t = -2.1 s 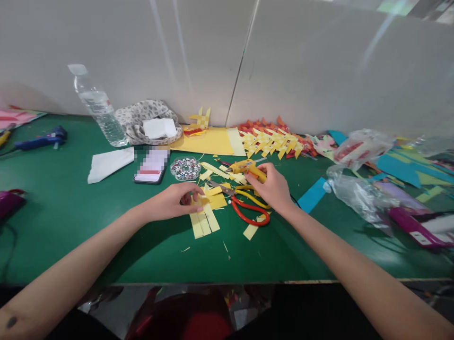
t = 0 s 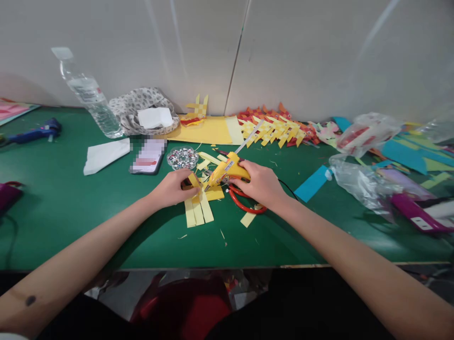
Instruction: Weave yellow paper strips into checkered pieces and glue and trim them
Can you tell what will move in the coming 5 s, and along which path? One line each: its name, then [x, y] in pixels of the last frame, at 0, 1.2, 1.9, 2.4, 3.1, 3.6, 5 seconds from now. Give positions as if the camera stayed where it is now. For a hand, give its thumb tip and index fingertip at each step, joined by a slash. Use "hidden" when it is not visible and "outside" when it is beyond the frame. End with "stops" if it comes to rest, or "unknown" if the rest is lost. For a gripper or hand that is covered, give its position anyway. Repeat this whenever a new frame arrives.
right hand: [231, 179]/[236, 166] [233, 179]/[237, 167] [231, 179]/[237, 167] [231, 179]/[238, 167] [230, 179]/[237, 168] [231, 179]/[236, 168] [240, 175]/[245, 163]

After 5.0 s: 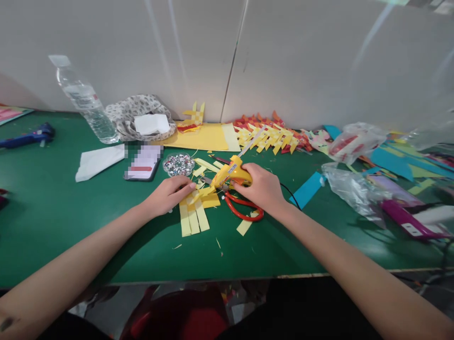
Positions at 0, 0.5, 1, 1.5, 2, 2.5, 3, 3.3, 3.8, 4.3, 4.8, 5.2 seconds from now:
yellow hot glue gun: [231, 171] [244, 163] stops
woven yellow paper piece: [195, 208] [196, 207] [196, 206] [199, 209] [191, 188] [192, 186] [178, 167] [190, 181] [193, 184] [187, 177] [188, 175] [194, 166]
left hand: [195, 186]/[194, 193] [200, 196]/[194, 192] [202, 198]/[195, 192] [197, 198]/[183, 196] [185, 173]/[177, 172] [189, 182]/[181, 171] [172, 161]/[170, 156] [184, 173]/[184, 172] [188, 178]/[187, 176] [183, 175]/[177, 165] [183, 179]/[184, 182] [181, 177]/[188, 172]
right hand: [236, 182]/[240, 170] [247, 174]/[251, 167] [246, 173]/[253, 169] [246, 171]/[251, 165] [186, 182]/[192, 163] [207, 162]/[217, 153] [205, 161]/[208, 162] [194, 168]/[201, 159] [221, 155]/[231, 152] [239, 150]/[250, 151] [198, 166]/[208, 174] [197, 172]/[212, 166]

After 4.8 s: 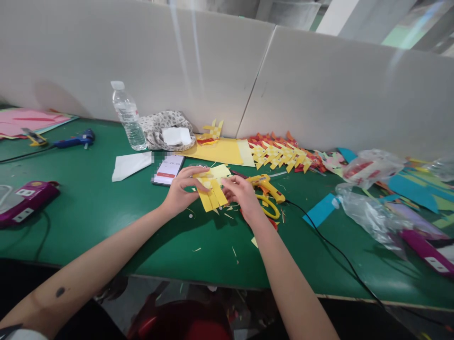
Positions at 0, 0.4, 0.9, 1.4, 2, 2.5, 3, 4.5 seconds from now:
woven yellow paper piece: [212, 186] [217, 179] [217, 177] [215, 183] [215, 176] [239, 162] [224, 170] [254, 163]
left hand: [207, 190]/[208, 192] [205, 188]/[212, 184] [209, 188]/[210, 184] [207, 184]/[208, 185] [206, 184]/[207, 184] [202, 179]/[199, 179] [209, 192]/[210, 184] [208, 188]/[203, 191]
right hand: [222, 180]/[229, 187] [220, 184]/[233, 180] [215, 187]/[227, 180] [213, 188]/[227, 184] [213, 188]/[225, 189] [239, 174]/[248, 183] [226, 181]/[235, 184] [250, 173]/[259, 179]

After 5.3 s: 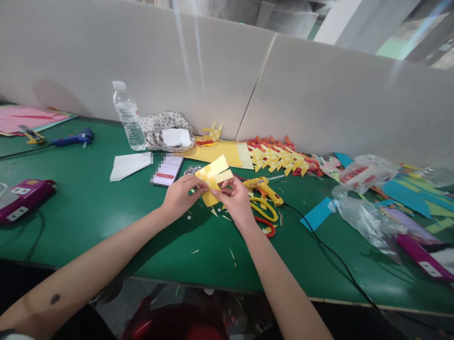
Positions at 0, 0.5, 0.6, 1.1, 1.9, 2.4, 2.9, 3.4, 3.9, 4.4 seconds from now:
woven yellow paper piece: [214, 178] [219, 178] [222, 177] [216, 180] [216, 181] [222, 174] [211, 182] [212, 180] [214, 185] [210, 187]
left hand: [205, 188]/[206, 189] [202, 186]/[204, 186] [202, 185]/[203, 184] [205, 188]/[206, 185] [204, 189]/[196, 192] [199, 176]/[190, 175] [207, 186]/[208, 184] [208, 187]/[207, 185] [210, 190]/[210, 188] [212, 194]/[209, 191]
right hand: [212, 191]/[225, 189] [220, 186]/[233, 185] [222, 185]/[235, 184] [214, 189]/[229, 186] [214, 189]/[232, 185] [221, 184]/[239, 183] [218, 184]/[228, 184] [242, 175]/[249, 176] [218, 185]/[230, 171] [218, 183]/[226, 175]

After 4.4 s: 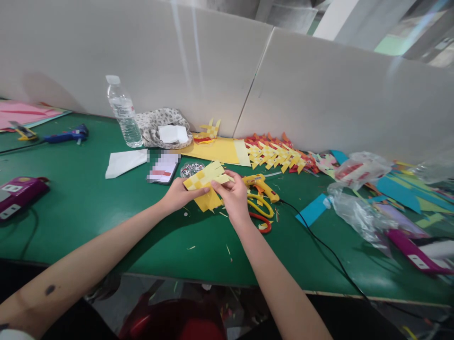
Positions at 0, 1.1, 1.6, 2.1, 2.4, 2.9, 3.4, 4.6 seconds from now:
woven yellow paper piece: [207, 183] [209, 177] [202, 181] [206, 182] [207, 182] [212, 187] [214, 193] [213, 198]
scissors with red and yellow handles: [257, 208] [257, 208] [257, 208] [245, 204] [262, 190] [236, 203] [233, 204] [232, 208]
left hand: [209, 191]/[206, 188] [208, 190]/[204, 177] [205, 184]/[199, 175] [204, 183]/[202, 180] [204, 182]/[203, 181] [208, 188]/[208, 186] [210, 194]/[211, 191] [211, 197]/[212, 194]
right hand: [215, 180]/[223, 172] [219, 179]/[227, 172] [232, 171]/[232, 179] [265, 216]/[256, 210] [253, 197]/[268, 199] [232, 210]/[248, 205] [227, 211]/[243, 203] [227, 215]/[245, 216]

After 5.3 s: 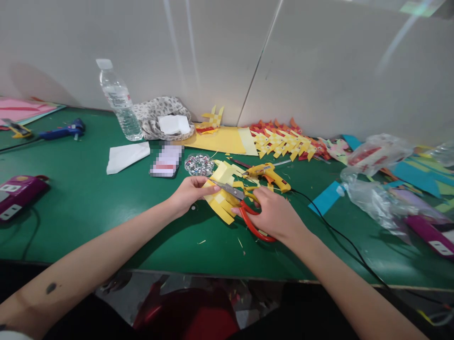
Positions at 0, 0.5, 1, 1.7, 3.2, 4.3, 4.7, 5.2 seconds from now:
woven yellow paper piece: [223, 190] [224, 190] [223, 190] [223, 190] [211, 175] [205, 169] [207, 169] [209, 172]
scissors with red and yellow handles: [245, 199] [244, 199] [244, 199] [244, 199] [263, 184] [244, 196] stops
left hand: [221, 189]/[220, 187] [220, 188]/[220, 187] [220, 188]/[219, 187] [220, 188]/[219, 187] [209, 176]/[201, 169] [212, 178]/[212, 170] [215, 179]/[214, 172] [217, 186]/[216, 177]
right hand: [237, 207]/[257, 207] [237, 207]/[257, 208] [236, 207]/[254, 207] [237, 208]/[257, 208] [253, 190]/[274, 194] [238, 205]/[256, 204] [237, 204]/[255, 203] [241, 204]/[258, 198]

